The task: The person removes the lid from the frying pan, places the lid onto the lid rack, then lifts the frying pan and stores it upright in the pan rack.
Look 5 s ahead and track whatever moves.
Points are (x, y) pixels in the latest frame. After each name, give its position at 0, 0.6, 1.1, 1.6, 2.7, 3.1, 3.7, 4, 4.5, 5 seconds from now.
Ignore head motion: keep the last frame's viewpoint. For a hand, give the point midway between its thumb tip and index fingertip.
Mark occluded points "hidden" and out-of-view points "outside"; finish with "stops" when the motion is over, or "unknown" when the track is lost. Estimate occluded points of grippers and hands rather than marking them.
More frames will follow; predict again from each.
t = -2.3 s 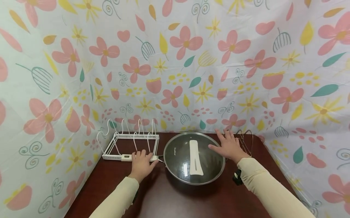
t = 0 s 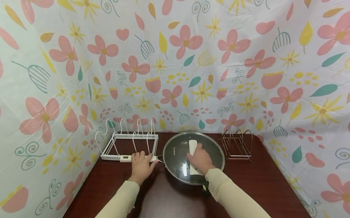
glass lid with white handle: (194, 158) (194, 158) (194, 158) (194, 158) (194, 158) (194, 158) (195, 155) (199, 152) (208, 147) (222, 141)
right hand: (199, 151) (199, 149) (199, 146) (199, 146) (198, 149) (199, 148) (200, 145) (203, 143) (212, 137) (225, 130)

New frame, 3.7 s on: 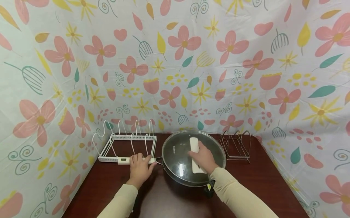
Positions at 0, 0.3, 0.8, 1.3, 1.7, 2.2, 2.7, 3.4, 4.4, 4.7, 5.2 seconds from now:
glass lid with white handle: (194, 156) (198, 154) (207, 148) (221, 142) (235, 137) (252, 130) (269, 125) (290, 119) (291, 115) (287, 117) (281, 120)
right hand: (199, 146) (201, 144) (211, 138) (224, 132) (236, 128) (249, 120) (262, 116) (280, 113) (277, 112) (274, 115) (269, 119)

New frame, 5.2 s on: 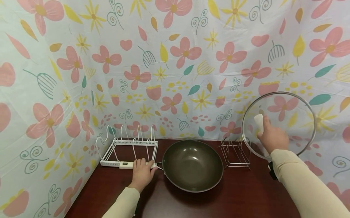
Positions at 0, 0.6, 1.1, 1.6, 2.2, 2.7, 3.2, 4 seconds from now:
glass lid with white handle: (279, 126) (271, 130) (268, 133) (265, 136) (265, 137) (264, 136) (261, 136) (261, 138)
right hand: (267, 125) (260, 129) (258, 132) (255, 134) (255, 135) (255, 134) (252, 134) (252, 137)

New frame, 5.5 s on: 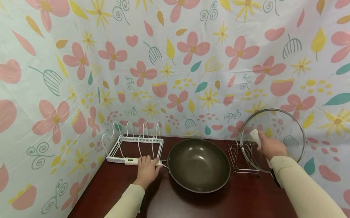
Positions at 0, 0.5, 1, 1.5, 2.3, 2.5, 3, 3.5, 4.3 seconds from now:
right hand: (263, 139) (264, 139) (264, 140) (267, 140) (269, 141) (270, 140) (271, 139) (269, 139) (268, 139)

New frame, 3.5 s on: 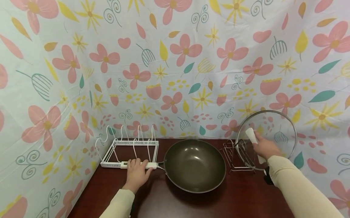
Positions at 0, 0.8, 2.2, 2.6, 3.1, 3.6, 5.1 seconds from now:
dark frying pan with white handle: (195, 166) (195, 166) (195, 166) (195, 166) (195, 165) (195, 161) (192, 151)
right hand: (261, 136) (260, 136) (239, 148) (208, 182) (201, 193) (201, 188) (206, 172)

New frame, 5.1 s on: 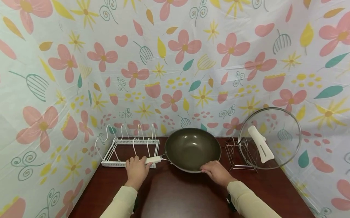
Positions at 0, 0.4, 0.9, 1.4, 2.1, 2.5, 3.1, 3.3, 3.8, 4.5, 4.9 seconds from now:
dark frying pan with white handle: (192, 150) (193, 149) (192, 148) (193, 148) (192, 148) (192, 147) (191, 147) (190, 147) (188, 146) (185, 146) (184, 146)
left hand: (154, 161) (155, 161) (154, 162) (154, 164) (155, 166) (156, 167) (150, 162) (151, 164) (163, 168) (180, 170) (186, 171)
right hand: (206, 171) (207, 170) (197, 161) (171, 162) (167, 161) (169, 161) (172, 164) (174, 166) (179, 169) (185, 171) (188, 174)

